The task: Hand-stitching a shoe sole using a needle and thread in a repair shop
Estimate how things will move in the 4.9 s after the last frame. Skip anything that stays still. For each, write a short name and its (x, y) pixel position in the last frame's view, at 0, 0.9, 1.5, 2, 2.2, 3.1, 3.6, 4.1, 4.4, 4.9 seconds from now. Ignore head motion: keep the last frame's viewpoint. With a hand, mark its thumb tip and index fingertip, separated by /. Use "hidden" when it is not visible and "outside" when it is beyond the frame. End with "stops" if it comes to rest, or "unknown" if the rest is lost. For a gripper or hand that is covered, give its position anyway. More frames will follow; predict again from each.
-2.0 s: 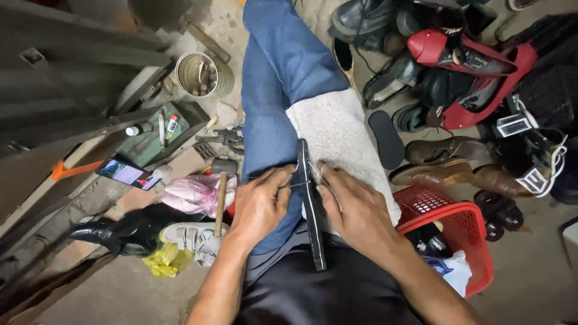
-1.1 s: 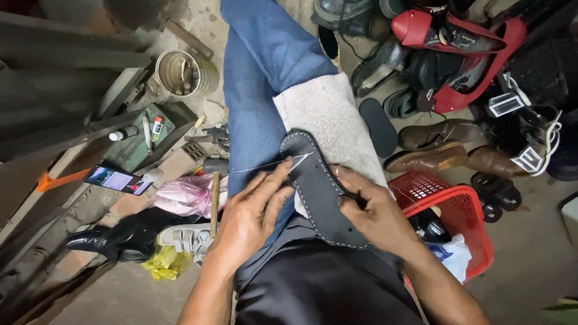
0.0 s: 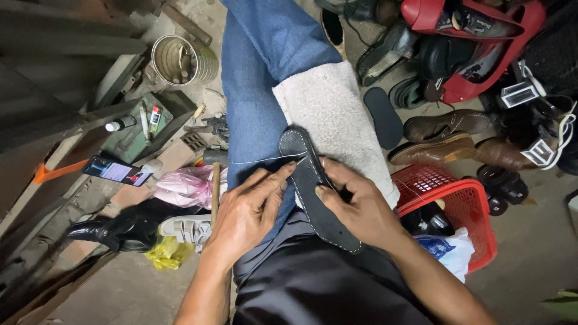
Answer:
black shoe sole with white stitching: (318, 190) (292, 176) (285, 197) (285, 197) (285, 197) (293, 189) (291, 185) (293, 192) stops
stitching awl needle: (295, 164) (271, 164) (264, 167) (267, 157) (267, 155) (274, 151) (218, 189) (233, 180) (257, 176) (256, 191)
white thread: (266, 160) (266, 160) (287, 167) (296, 149) (288, 150) (294, 150) (254, 156) (263, 155) (258, 153) (261, 159)
left hand: (277, 184)/(296, 168) (249, 184)/(275, 170) (257, 173)/(273, 167) (267, 160)/(272, 157) (266, 156)/(271, 155) (281, 156)/(273, 163) (246, 193)/(216, 202) (243, 183)/(231, 205) (272, 181)/(266, 168) (260, 188)/(258, 199)
right hand: (319, 192)/(318, 160) (290, 190)/(292, 161) (301, 182)/(309, 156) (319, 146)/(315, 136) (294, 155)/(293, 148) (297, 168)/(285, 141) (298, 163)/(290, 137) (399, 187)/(399, 181) (347, 205)/(382, 231) (278, 184)/(281, 131)

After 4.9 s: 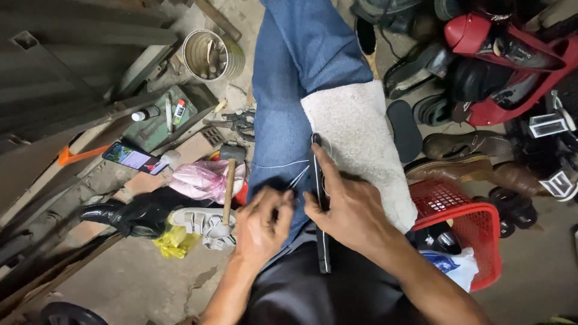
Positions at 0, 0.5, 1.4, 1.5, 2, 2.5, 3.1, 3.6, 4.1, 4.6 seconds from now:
stitching awl needle: (284, 200) (279, 191) (296, 201) (295, 200) (299, 213) (300, 180) (180, 208) (298, 186) (301, 187) (308, 186)
white thread: (296, 172) (299, 169) (301, 172) (302, 174) (306, 180) (309, 181) (305, 173) (307, 193) (328, 182) (317, 194)
left hand: (289, 198)/(286, 208) (279, 176)/(277, 185) (291, 189)/(294, 186) (292, 190)/(294, 188) (300, 198)/(292, 215) (295, 174)/(295, 167) (188, 211)/(180, 209) (297, 185)/(304, 173) (303, 183)/(311, 170) (310, 184)/(319, 170)
right hand: (306, 196)/(315, 144) (370, 194)/(372, 203) (361, 188)/(367, 208) (374, 191)/(363, 208) (311, 199)/(323, 164) (317, 198)/(330, 168) (424, 157)/(449, 139) (347, 189)/(343, 203) (340, 197)/(331, 185) (322, 215)/(334, 173)

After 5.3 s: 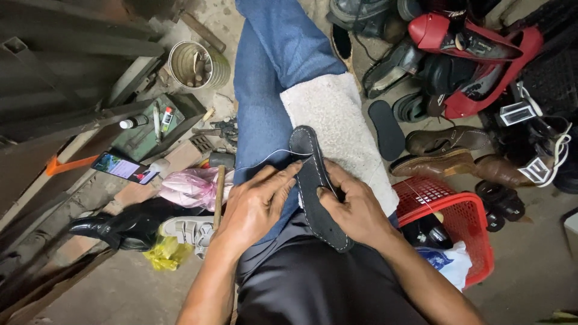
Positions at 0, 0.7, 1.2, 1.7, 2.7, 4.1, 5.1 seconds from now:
black shoe sole with white stitching: (318, 190) (307, 188) (306, 193) stops
stitching awl needle: (302, 163) (288, 161) (288, 158) (286, 164) (250, 184) (273, 204) (163, 200)
white thread: (271, 156) (271, 156) (320, 152) (295, 171) (270, 163) (275, 176) (293, 160)
left hand: (290, 182)/(301, 169) (269, 178)/(292, 166) (273, 175)/(292, 166) (281, 167)/(288, 168) (278, 188)/(247, 192) (273, 191)/(261, 214) (180, 207)/(168, 199)
right hand: (316, 186)/(314, 157) (302, 194)/(306, 164) (353, 158)/(354, 149) (316, 187)/(311, 184) (307, 168)/(298, 144) (300, 192)/(305, 164) (376, 159)/(382, 175)

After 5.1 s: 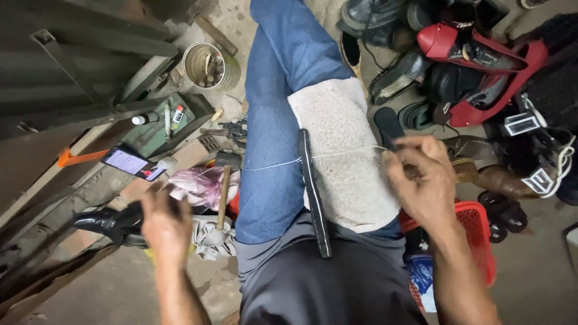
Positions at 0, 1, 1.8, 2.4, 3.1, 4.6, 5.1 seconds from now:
black shoe sole with white stitching: (313, 193) (316, 190) (355, 167) (356, 166) (356, 166) (309, 196) (309, 196)
stitching awl needle: (172, 194) (297, 183) (322, 148) (315, 145) (316, 144) (289, 156) (297, 165)
white thread: (303, 159) (265, 159) (265, 159) (265, 159) (265, 159) (318, 155) (313, 160)
left hand: (187, 202)/(176, 193) (289, 182)/(302, 162) (315, 168)/(329, 146) (307, 167)/(316, 149) (302, 167)/(316, 152) (288, 164)/(289, 156) (294, 168)/(295, 173)
right hand: (384, 159)/(390, 176) (316, 258)/(329, 203) (374, 188)/(376, 177) (376, 181)/(377, 180) (375, 182)/(376, 179) (369, 200)/(361, 178) (321, 157)/(320, 154)

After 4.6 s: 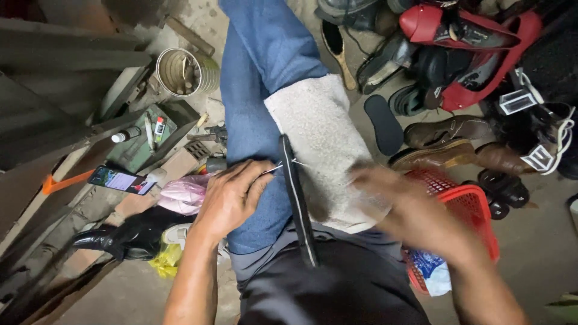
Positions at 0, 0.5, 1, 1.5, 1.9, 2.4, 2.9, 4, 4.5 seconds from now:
black shoe sole with white stitching: (298, 200) (298, 200) (298, 200) (301, 211) (295, 210) (304, 209) (300, 208) (317, 197) (322, 195)
stitching awl needle: (273, 169) (281, 178) (280, 177) (278, 181) (271, 183) (276, 180) (244, 198) (282, 197) (286, 172)
white thread: (303, 164) (299, 169) (298, 179) (300, 179) (291, 174) (279, 178) (271, 179) (279, 173) (285, 158)
left hand: (272, 178)/(273, 168) (277, 183)/(280, 186) (278, 181)/(281, 182) (284, 186)/(273, 188) (283, 187)/(263, 196) (287, 187)/(264, 189) (264, 202)/(239, 191) (274, 211)/(281, 206) (279, 173)/(279, 164)
right hand: (359, 207)/(350, 184) (306, 167)/(304, 164) (317, 205)/(309, 204) (311, 189)/(298, 172) (302, 191)/(285, 168) (312, 176)/(286, 169) (315, 186)/(306, 176) (334, 232)/(335, 192) (343, 229)/(343, 218)

